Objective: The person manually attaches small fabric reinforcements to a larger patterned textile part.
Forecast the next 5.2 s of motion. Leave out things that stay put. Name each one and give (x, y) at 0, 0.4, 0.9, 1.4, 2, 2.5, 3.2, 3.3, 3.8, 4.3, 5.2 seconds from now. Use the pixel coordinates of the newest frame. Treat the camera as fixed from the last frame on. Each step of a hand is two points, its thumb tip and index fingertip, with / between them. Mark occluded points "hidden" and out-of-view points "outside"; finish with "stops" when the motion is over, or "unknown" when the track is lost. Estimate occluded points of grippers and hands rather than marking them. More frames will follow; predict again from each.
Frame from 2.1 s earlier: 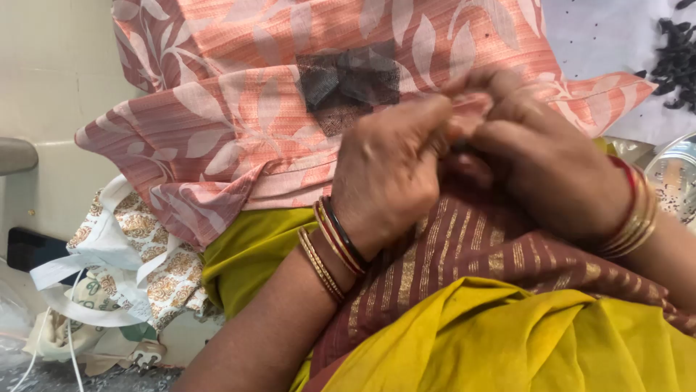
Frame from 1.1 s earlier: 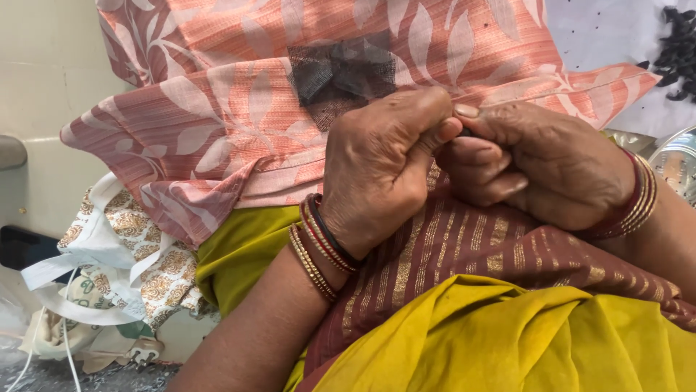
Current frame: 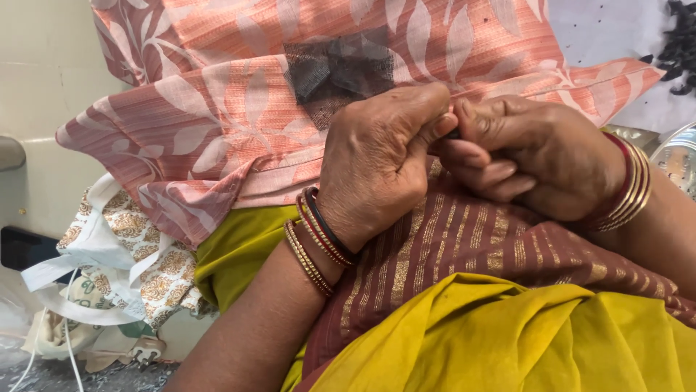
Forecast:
small twisted black mesh bundle: (454, 133) (426, 110) hidden hidden hidden hidden hidden hidden hidden hidden hidden
black mesh fabric piece: hidden hidden hidden hidden hidden hidden hidden hidden (352, 86) (399, 75) (371, 123)
black mesh fabric piece: hidden hidden hidden hidden hidden hidden hidden hidden hidden (401, 64) (423, 15)
left hand: (448, 113)/(430, 129) (413, 93)/(406, 136) (428, 104)/(409, 126) (427, 133)/(445, 119) (423, 89)/(411, 58) (358, 65)/(363, 67) (352, 83)/(361, 92) (348, 82)/(357, 90) (274, 70)/(320, 65) (299, 84)/(337, 81) (349, 105)/(339, 95)
right hand: (465, 118)/(452, 141) (444, 108)/(439, 87) (435, 130)/(436, 117) (456, 128)/(459, 166) (567, 26)/(552, 66) (673, 46)/(664, 49) (456, 105)/(445, 84) (443, 111)/(436, 96) (378, 127)/(368, 58) (424, 70)/(411, 54) (436, 48)/outside

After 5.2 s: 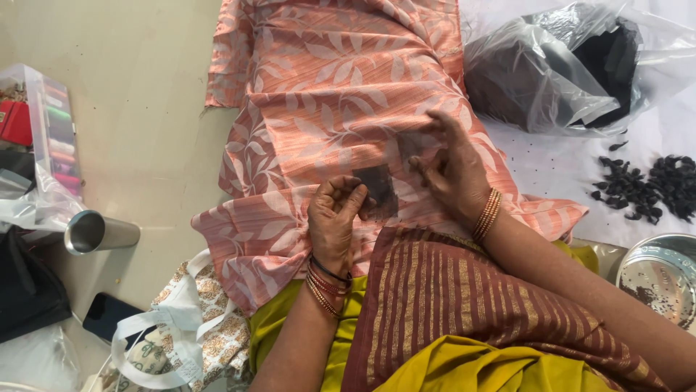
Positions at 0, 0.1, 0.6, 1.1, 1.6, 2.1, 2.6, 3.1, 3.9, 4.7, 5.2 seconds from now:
black mesh fabric piece: (375, 200) (374, 201) (379, 196) (375, 197) (378, 198) (389, 200) (413, 221) (404, 218) (396, 216) (406, 214) (410, 216)
black mesh fabric piece: (411, 147) (398, 150) (389, 151) stops
left hand: (362, 189)/(357, 183) (367, 189)/(362, 183) (380, 191)/(379, 184) (370, 188)/(368, 183) (374, 191)/(373, 185) (382, 195)/(388, 187) (407, 219)/(417, 208) (399, 217)/(407, 204) (399, 214)/(407, 202) (399, 213)/(408, 202) (403, 214)/(413, 205)
right hand: (414, 162)/(429, 113) (414, 157)/(426, 114) (566, 178)/(559, 170) (624, 303)/(645, 291) (595, 277)/(594, 269) (607, 295)/(599, 276) (626, 276)/(628, 270) (452, 188)/(445, 183) (413, 206)/(405, 199) (433, 196)/(424, 191) (681, 272)/(681, 268)

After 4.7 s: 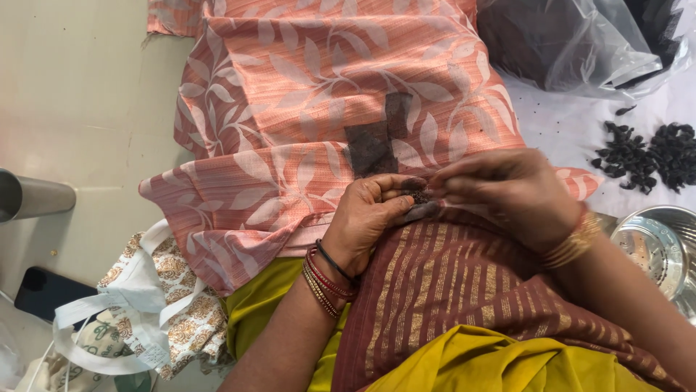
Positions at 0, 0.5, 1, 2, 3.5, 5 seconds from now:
black mesh fabric piece: (418, 200) (423, 203) (432, 205) (442, 217) (441, 219) (431, 217)
left hand: (410, 199)/(420, 184) (415, 201)/(425, 188) (422, 204)/(434, 190) (433, 217)/(445, 204) (437, 212)/(443, 192) (426, 212)/(425, 204)
right hand: (457, 182)/(444, 175) (667, 247)/(665, 242) (633, 201)/(621, 193) (468, 214)/(462, 205) (461, 208)/(458, 199) (456, 232)/(444, 206)

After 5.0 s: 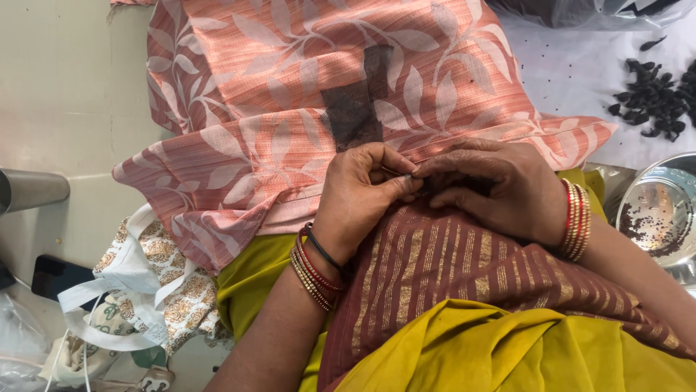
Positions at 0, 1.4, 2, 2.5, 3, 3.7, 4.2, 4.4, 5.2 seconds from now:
black mesh fabric piece: (414, 185) (426, 194) (440, 183) (437, 184) hidden hidden (444, 173) hidden hidden
left hand: (412, 179)/(410, 171) (425, 198)/(408, 157) (436, 189)/(455, 176) (432, 190)/(445, 182) (422, 194)/(430, 187) (416, 186)/(430, 182) (445, 175)/(438, 172) (440, 167)/(451, 148) (423, 173)/(434, 166)
right hand: (440, 201)/(424, 173) (441, 202)/(432, 187) (452, 183)/(450, 167) (451, 178)/(447, 168) (462, 212)/(404, 174) (439, 207)/(393, 158) (455, 172)/(450, 106) (463, 150)/(446, 123) (455, 188)/(408, 144)

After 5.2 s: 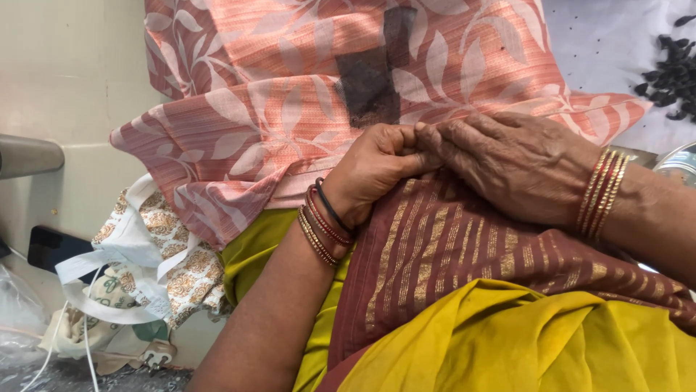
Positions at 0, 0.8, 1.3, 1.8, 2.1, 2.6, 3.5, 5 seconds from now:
left hand: (436, 156)/(447, 149) (447, 163)/(443, 152) (442, 138)/(461, 119) (435, 149)/(456, 137) (432, 136)/(440, 142) (449, 142)/(445, 135) (429, 132)/(433, 135) (463, 142)/(459, 132)
right hand: (468, 173)/(422, 125) (459, 165)/(469, 161) (471, 131)/(501, 142) (458, 168)/(415, 130) (457, 163)/(385, 144) (470, 154)/(447, 81) (456, 166)/(418, 108) (482, 115)/(454, 92)

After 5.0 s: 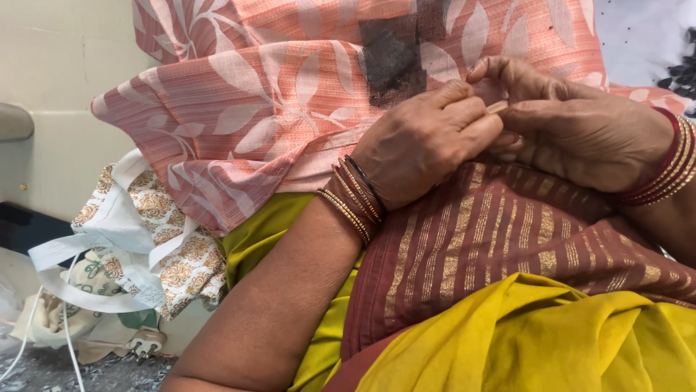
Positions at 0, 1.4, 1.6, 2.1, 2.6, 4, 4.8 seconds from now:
pile of small black bundles: (681, 71) (681, 71) (681, 71) (681, 71) (681, 71) outside outside
left hand: (489, 136)/(486, 125) (439, 83)/(436, 49) (411, 64)/(406, 35) (397, 64)/(402, 49) (367, 66)/(377, 55) (363, 65)/(372, 55) (366, 58)/(375, 50)
right hand: (510, 109)/(480, 85) outside outside outside (653, 136)/(648, 108) outside (596, 104)/(640, 68)

